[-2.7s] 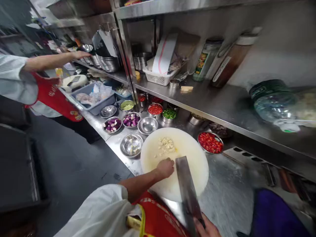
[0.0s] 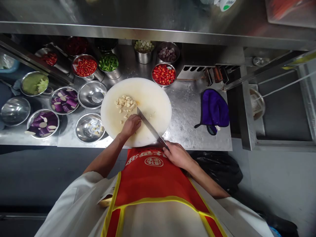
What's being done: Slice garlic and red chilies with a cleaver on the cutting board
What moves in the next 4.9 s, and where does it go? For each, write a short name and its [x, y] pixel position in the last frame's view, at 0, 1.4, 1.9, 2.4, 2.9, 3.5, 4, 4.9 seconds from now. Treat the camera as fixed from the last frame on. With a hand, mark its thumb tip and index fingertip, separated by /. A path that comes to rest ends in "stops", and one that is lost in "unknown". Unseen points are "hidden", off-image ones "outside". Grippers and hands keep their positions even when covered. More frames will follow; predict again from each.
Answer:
steel cleaver with black handle: [151, 128] [155, 128] [155, 127] [154, 126] [153, 126] [153, 128] [154, 123] [157, 124]
peeled garlic clove: hidden [115, 122] [122, 120] [124, 118] [133, 121] [142, 121] stops
right hand: [164, 147]/[162, 147] [165, 146]/[168, 149] [165, 146]/[167, 148] [166, 145]/[165, 146] stops

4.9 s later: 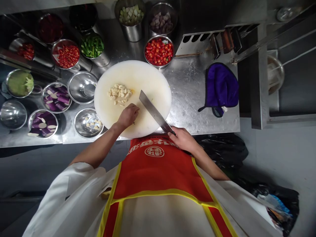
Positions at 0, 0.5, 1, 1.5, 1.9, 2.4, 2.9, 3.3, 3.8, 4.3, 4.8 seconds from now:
steel cleaver with black handle: [155, 113] [150, 116] [149, 117] [147, 115] [151, 117] [153, 117] [154, 115] stops
peeled garlic clove: [138, 111] [137, 112] [139, 113] [139, 112] [124, 112] [94, 117] hidden hidden hidden hidden hidden
peeled garlic clove: hidden hidden hidden hidden hidden hidden hidden hidden hidden [133, 105] [140, 106]
left hand: [137, 112]/[140, 112] [137, 114]/[138, 112] [139, 114]/[140, 113] [139, 114]/[140, 114] [124, 114]/[125, 112] [97, 116]/[99, 115] [127, 103]/[129, 104] [129, 100]/[130, 97] [124, 104]/[126, 101] [133, 106]/[133, 106] [139, 110]/[140, 107]

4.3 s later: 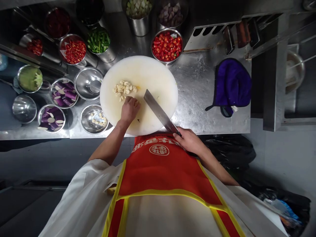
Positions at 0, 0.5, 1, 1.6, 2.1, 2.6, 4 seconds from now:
steel cleaver with black handle: [159, 112] [159, 111] [158, 110] [155, 107] [159, 106] [160, 106] [157, 105]
peeled garlic clove: [138, 102] [146, 103] [146, 104] [146, 105] [140, 110] [142, 104] [148, 102]
left hand: [138, 103]/[138, 103] [145, 107]/[146, 104] [145, 107]/[145, 104] [145, 107]/[146, 105] [142, 110]/[142, 108] [141, 105]/[143, 104] [146, 106]/[146, 103]
right hand: [174, 133]/[173, 135] [176, 133]/[175, 135] [178, 129]/[177, 130] [173, 124]/[173, 125] [175, 127]/[174, 130] [174, 127]/[174, 131] [174, 124]/[174, 127]

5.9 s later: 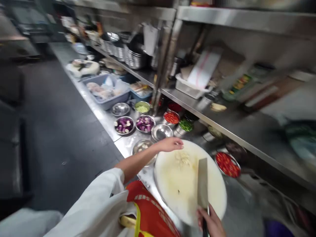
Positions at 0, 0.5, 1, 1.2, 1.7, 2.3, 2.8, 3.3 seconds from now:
steel cleaver with black handle: hidden [204, 186] [208, 206] [211, 215] outside outside outside [207, 214]
left hand: [182, 147]/[182, 145] [205, 172]/[204, 169] [212, 200]/[219, 189] [214, 189]/[219, 182] [216, 203]/[221, 199] [209, 187]/[208, 182] [209, 199]/[209, 194] [213, 198]/[212, 192]

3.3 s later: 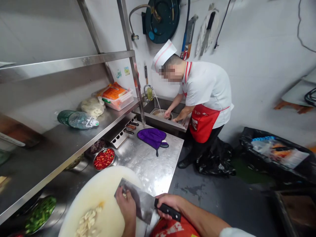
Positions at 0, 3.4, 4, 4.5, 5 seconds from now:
steel cleaver with black handle: [138, 201] hidden hidden [200, 224] [155, 205]
left hand: [127, 190]/[124, 187] [301, 137]/[304, 140] unknown

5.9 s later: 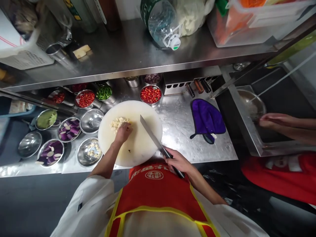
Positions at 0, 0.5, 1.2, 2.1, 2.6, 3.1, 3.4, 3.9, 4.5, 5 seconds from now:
steel cleaver with black handle: [153, 136] [147, 134] [145, 138] [145, 138] [144, 137] [145, 137] [149, 134] [149, 133] [144, 137] [143, 137]
peeled garlic clove: [129, 127] [135, 128] [135, 130] [137, 131] [137, 131] [134, 134] [130, 131] [136, 131] stops
left hand: [131, 129]/[131, 125] [135, 130]/[136, 128] [135, 132]/[136, 133] [137, 133]/[138, 134] [137, 133]/[138, 134] [136, 134]/[136, 136] [132, 132]/[134, 132] [135, 135]/[138, 134] stops
right hand: [168, 163]/[159, 154] [160, 160]/[152, 147] [166, 160]/[154, 150] [163, 160]/[154, 152] [163, 159]/[154, 152] [164, 158]/[156, 152] [166, 156]/[159, 150] [164, 158]/[158, 149] [162, 160]/[154, 152] [162, 159]/[155, 154]

